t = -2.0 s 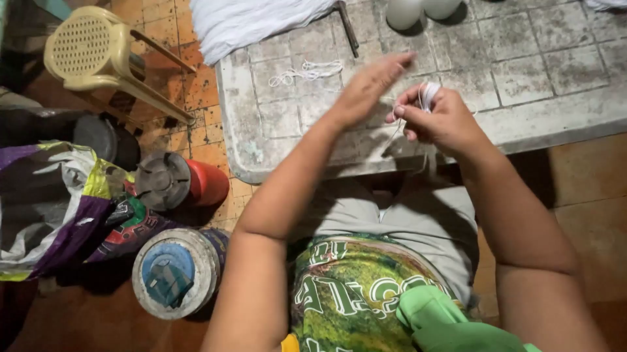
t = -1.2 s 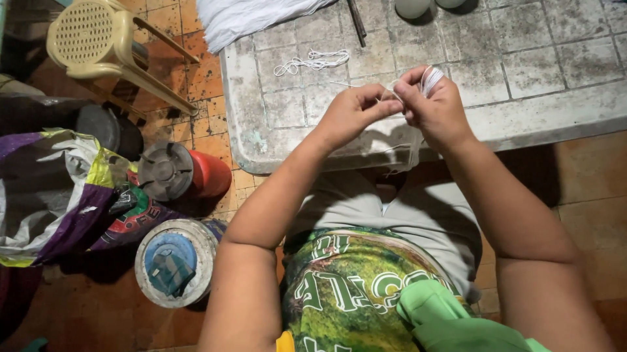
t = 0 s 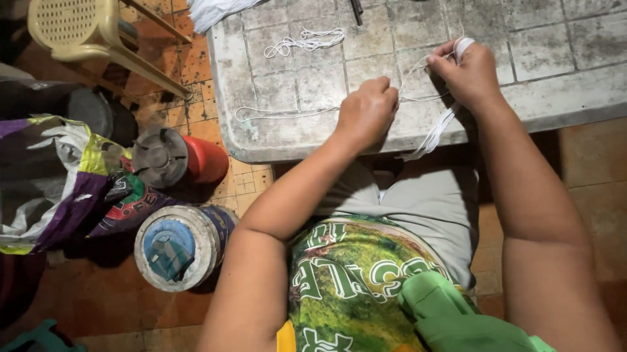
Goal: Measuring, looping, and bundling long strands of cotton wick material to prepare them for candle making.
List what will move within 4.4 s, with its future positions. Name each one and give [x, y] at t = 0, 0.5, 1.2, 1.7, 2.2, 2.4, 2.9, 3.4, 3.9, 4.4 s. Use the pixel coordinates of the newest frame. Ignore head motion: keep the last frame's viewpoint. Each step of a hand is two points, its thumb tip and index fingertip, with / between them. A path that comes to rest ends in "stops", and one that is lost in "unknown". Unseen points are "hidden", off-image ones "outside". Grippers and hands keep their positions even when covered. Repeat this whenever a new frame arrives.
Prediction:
looped bundle of white wicks: [441, 125] [460, 111] [455, 113] [456, 113] [453, 116] [452, 116] [451, 112] [460, 95] [416, 12] [387, 38]
single white wick strand: [404, 98] [394, 87] [367, 97] [362, 93] [355, 93] [352, 92] [351, 89] [372, 52] [361, 20] outside
left hand: [393, 101]/[384, 104] [318, 91]/[312, 94] [273, 112]/[272, 114] [264, 101]/[261, 105] [256, 94]/[256, 100] [250, 91]/[253, 99] [260, 90]/[249, 92] [261, 81]/[238, 56] [377, 11]/outside outside
right hand: [430, 59]/[434, 61] [467, 40]/[464, 36] [450, 47]/[452, 44] [446, 53]/[448, 48] [432, 60]/[438, 54] [431, 61]/[434, 54] [437, 55]/[441, 47] [481, 17]/[476, 18] [378, 9]/outside outside

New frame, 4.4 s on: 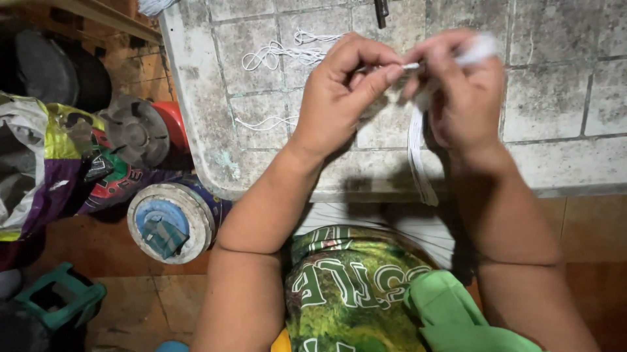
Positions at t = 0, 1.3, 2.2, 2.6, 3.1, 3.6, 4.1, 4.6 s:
looped bundle of white wicks: [417, 122] [425, 112] [461, 73] [470, 70] [480, 68] [468, 60] [483, 77] [435, 104]
single white wick strand: [312, 47] [312, 47] [312, 47] [312, 47] [355, 48] [380, 81] [334, 105] [361, 114]
single white wick strand: [274, 55] [274, 55] [274, 55] [274, 55] [274, 55] [274, 55] [339, 104] [339, 144]
left hand: [397, 72]/[396, 66] [404, 75]/[402, 68] [424, 104]/[438, 76] [277, 21]/[277, 21] [354, 54]/[347, 55] [387, 91]/[384, 94] [315, 69]/[323, 90] [339, 125]/[361, 152]
right hand: [432, 45]/[421, 57] [463, 48]/[454, 60] [612, 23]/[555, 10] unknown

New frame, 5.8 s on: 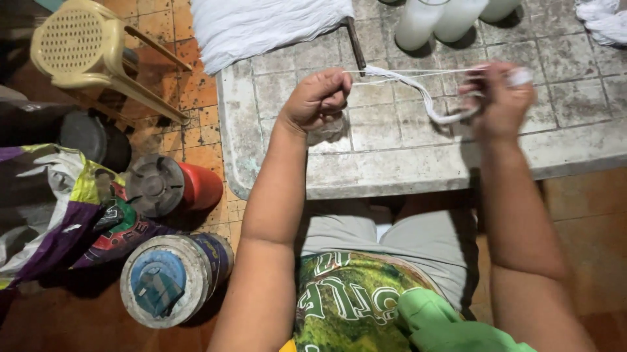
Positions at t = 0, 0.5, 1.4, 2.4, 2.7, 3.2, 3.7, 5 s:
looped bundle of white wicks: [438, 115] [544, 141] [456, 166] [466, 149] [460, 152] [486, 149] [451, 159] [428, 145]
single white wick strand: [407, 75] [534, 98] [384, 145] [388, 141] [374, 137] [397, 124] [351, 145] [378, 147]
single white wick strand: [328, 129] [315, 99] [321, 97] stops
left hand: [341, 76]/[348, 89] [292, 42]/[309, 40] [310, 142]/[312, 148] [301, 164]/[296, 170] [290, 143]/[284, 146] [295, 140]/[283, 121] [396, 153]/[401, 133] [373, 148]/[373, 145]
right hand: [494, 63]/[491, 67] outside [465, 122]/[461, 130] [479, 103]/[484, 109] [459, 108]/[468, 111] [527, 113]/[517, 106] [385, 154]/[389, 154] [383, 145]/[389, 142]

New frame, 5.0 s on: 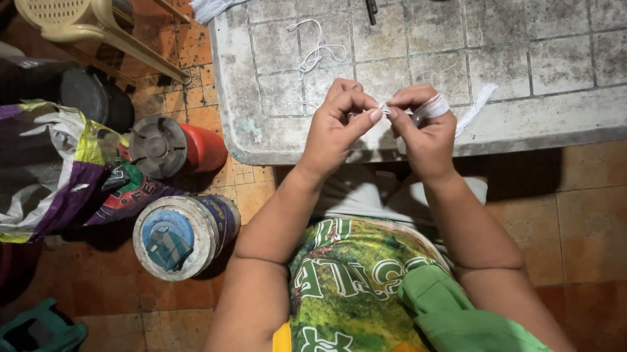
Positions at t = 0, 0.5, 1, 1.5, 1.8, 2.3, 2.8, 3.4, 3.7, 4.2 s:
looped bundle of white wicks: [441, 108] [443, 101] [437, 131] [505, 98] [460, 95] [453, 82] [472, 107] [439, 67] [432, 69] [469, 100]
single white wick strand: [319, 50] [319, 50] [319, 50] [318, 40] [357, 76] [394, 88] [360, 82] [345, 82] [361, 77] [394, 62]
left hand: [376, 110]/[376, 107] [383, 117]/[382, 109] [403, 143]/[413, 139] [336, 63]/[336, 61] [361, 77]/[357, 74] [377, 86]/[383, 83] [250, 57]/[244, 54] [347, 53]/[352, 57] [359, 70]/[350, 68] [317, 56]/[313, 59]
right hand: [389, 108]/[395, 104] [427, 99]/[422, 110] [380, 153]/[420, 86] outside/[602, 70] [384, 94]/[385, 51] [407, 69]/[408, 72] [497, 51]/[501, 57] [410, 75]/[411, 79] [406, 76]/[409, 80] [492, 34]/[495, 25]

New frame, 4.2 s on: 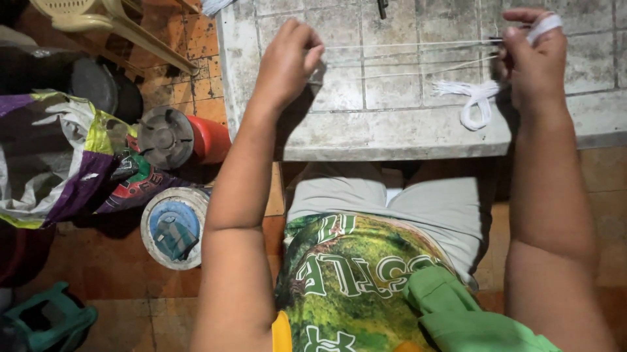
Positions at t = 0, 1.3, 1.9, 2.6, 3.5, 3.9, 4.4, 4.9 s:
looped bundle of white wicks: [480, 98] [486, 102] [487, 119] [463, 103] [504, 111] [506, 115] [550, 87] outside
single white wick strand: [402, 57] [428, 69] [427, 122] [433, 131] [463, 128] [479, 130] hidden hidden
left hand: [323, 48]/[318, 52] [308, 88]/[293, 69] [418, 85]/[427, 49] [444, 127]/[446, 120] [439, 108]/[438, 98] [444, 103]/[446, 91] [439, 118]/[449, 110] [362, 75]/[370, 73]
right hand: [507, 29]/[511, 19] [586, 28]/[580, 12] [443, 96]/[477, 66] [427, 110]/[409, 112] [450, 104]/[451, 102] [446, 136]/[450, 91] outside outside

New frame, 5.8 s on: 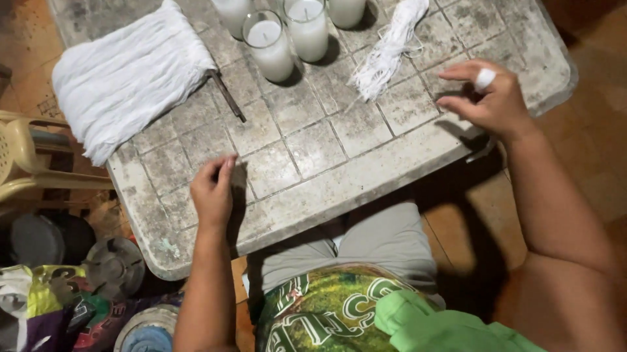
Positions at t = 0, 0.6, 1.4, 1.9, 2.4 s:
looped bundle of white wicks: [484, 80] [479, 99] [466, 109] [469, 109] [452, 108]
thick tangled hank of white wicks: [390, 51] [417, 22] [337, 157] [324, 159] [314, 146]
left hand: [232, 161]/[237, 157] [400, 57]/[400, 27] [318, 138]/[324, 132] [389, 116]/[381, 115] [365, 105]/[363, 109]
right hand: [441, 99]/[441, 75] [423, 85]/[424, 72] [388, 118]/[386, 96] [402, 115]/[396, 116] [381, 122]/[381, 86]

